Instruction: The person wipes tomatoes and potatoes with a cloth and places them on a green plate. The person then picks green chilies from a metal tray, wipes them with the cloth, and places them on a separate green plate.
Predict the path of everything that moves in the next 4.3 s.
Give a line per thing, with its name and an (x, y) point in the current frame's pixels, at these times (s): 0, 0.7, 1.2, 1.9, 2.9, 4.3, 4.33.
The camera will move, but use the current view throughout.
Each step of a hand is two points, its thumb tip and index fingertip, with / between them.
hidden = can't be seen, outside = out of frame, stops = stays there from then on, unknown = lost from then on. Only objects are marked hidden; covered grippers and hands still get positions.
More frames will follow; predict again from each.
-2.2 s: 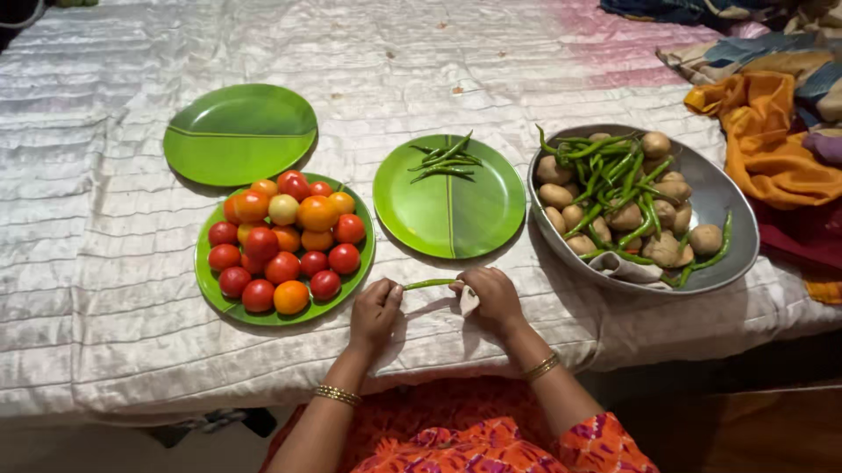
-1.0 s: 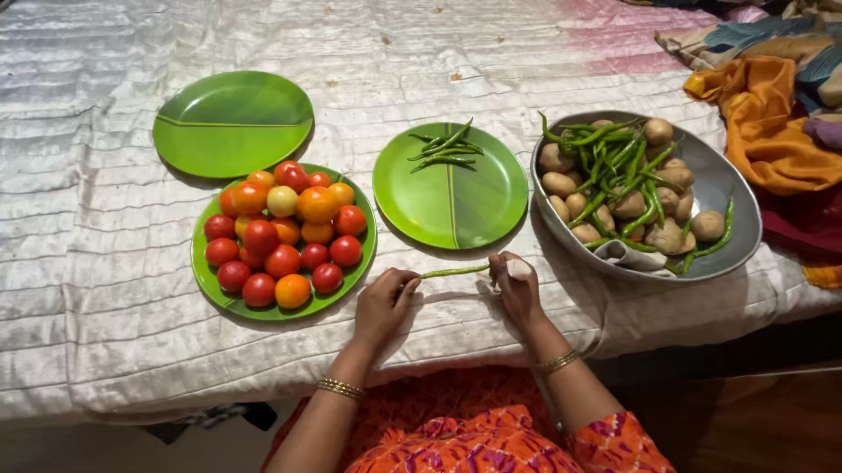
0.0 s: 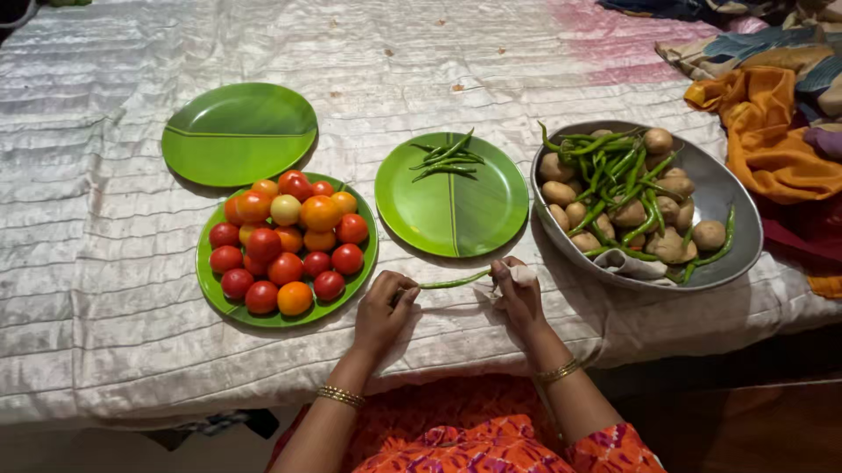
small white cloth: (521, 276) (429, 306) hidden hidden hidden (507, 302) (508, 304)
slender green chili: (455, 282) (434, 297) (439, 298) (470, 264) (448, 168) stops
left hand: (416, 291)/(412, 287) (419, 303)/(418, 295) (414, 299)/(410, 297) (408, 286)/(399, 273) (401, 283)/(397, 267) (433, 311)/(424, 290) (433, 310)/(425, 292)
right hand: (497, 264)/(494, 277) (427, 307)/(432, 270) (439, 308)/(441, 297) (502, 273)/(498, 268) (484, 133)/(491, 115) (519, 270)/(509, 270) (519, 270)/(509, 270)

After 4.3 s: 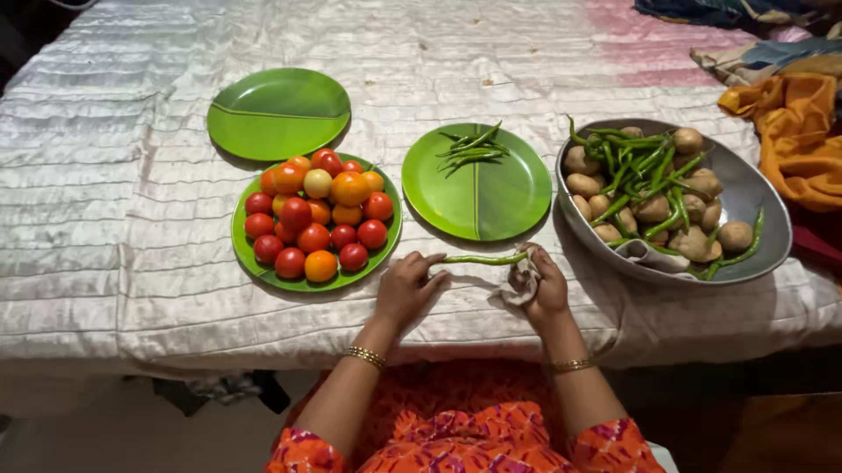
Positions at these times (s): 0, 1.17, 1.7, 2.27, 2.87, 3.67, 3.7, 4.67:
small white cloth: (521, 281) (499, 285) (519, 303) (486, 303) (487, 302) (505, 268) (497, 264) (515, 320)
long green chili: (487, 260) (492, 290) (490, 295) (471, 296) (469, 294) (460, 306) (461, 309) (513, 354)
left hand: (449, 277)/(443, 261) (442, 296)/(435, 292) (442, 297)/(437, 293) (443, 296)/(436, 295) (439, 290)/(436, 289) (421, 275)/(422, 275) (421, 275)/(422, 275) (480, 339)/(478, 337)
right hand: (535, 250)/(525, 249) (450, 251)/(450, 243) (455, 303)/(452, 282) (482, 308)/(491, 302) (483, 308)/(493, 298) (499, 271)/(508, 237) (495, 269)/(505, 235) (506, 339)/(503, 311)

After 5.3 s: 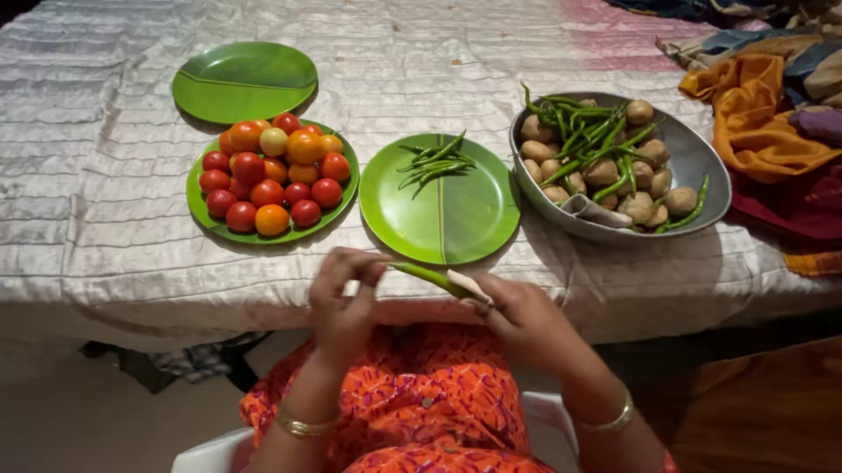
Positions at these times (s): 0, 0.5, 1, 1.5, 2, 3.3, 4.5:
small white cloth: (468, 286) (495, 267) (474, 307) (517, 279) (541, 247) (540, 126) hidden
round green plate: (439, 198) (439, 198) (439, 198) (439, 198) (439, 198) (426, 217) (429, 221)
long green chili: (434, 279) (436, 300) (451, 303) (455, 273) (478, 241) (444, 191) (444, 191)
left hand: (383, 266)/(383, 262) (399, 293)/(401, 284) (412, 289)/(409, 282) (389, 269)/(383, 261) (421, 282)/(419, 270) (376, 273)/(381, 274) (385, 270)/(388, 262)
right hand: (486, 311)/(462, 282) (489, 286)/(482, 261) (460, 320)/(468, 315) (513, 291)/(506, 281) (534, 253)/(528, 248) (541, 138)/(548, 122) (528, 272)/(512, 234)

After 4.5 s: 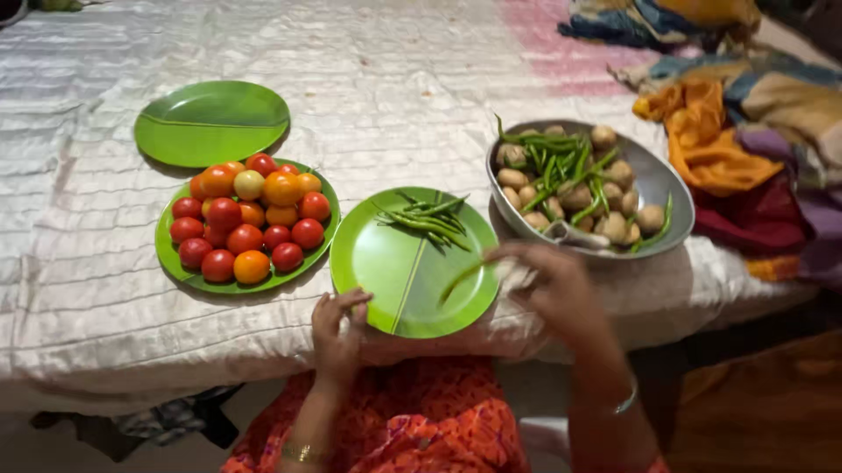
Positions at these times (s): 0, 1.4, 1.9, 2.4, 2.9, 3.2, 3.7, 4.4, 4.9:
small white cloth: hidden (487, 314) (491, 297) (389, 306) (432, 349) (466, 336) (414, 372) (434, 356) (472, 281)
curved green chili: (460, 277) (458, 318) (440, 314) (424, 321) (409, 328) (404, 319) (393, 329) (386, 325) (350, 273)
left hand: (367, 307)/(370, 298) (436, 326)/(438, 325) (422, 323)/(415, 318) (411, 348)/(411, 332) (375, 331)/(372, 319) (335, 325)/(337, 312) (381, 344)/(379, 326) (339, 329)/(339, 317) (321, 302)/(313, 296)
right hand: (514, 296)/(494, 260) (455, 310)/(439, 301) (461, 301)/(476, 255) (418, 353)/(398, 299) (447, 341)/(446, 330) (477, 318)/(474, 312) (419, 362)/(401, 325) (429, 347)/(450, 342) (476, 273)/(482, 281)

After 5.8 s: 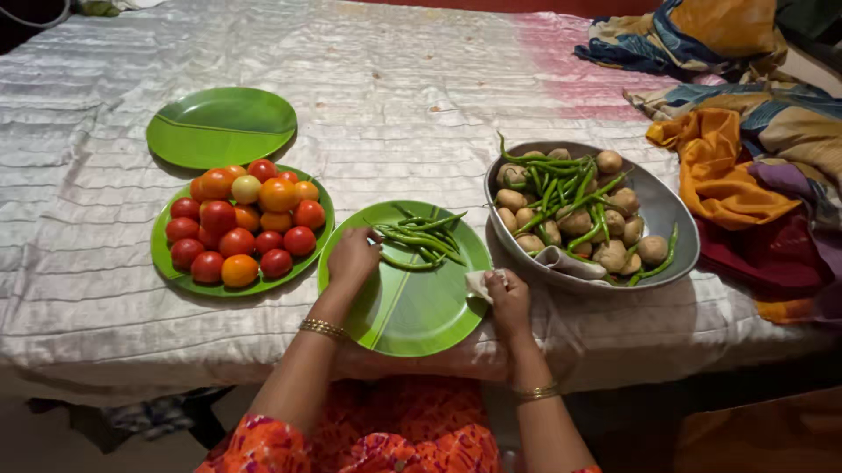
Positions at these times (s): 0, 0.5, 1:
curved green chili: (409, 265) (418, 253) (399, 248)
left hand: (374, 245)/(373, 240) (431, 282)/(410, 256) (504, 245)/(494, 230)

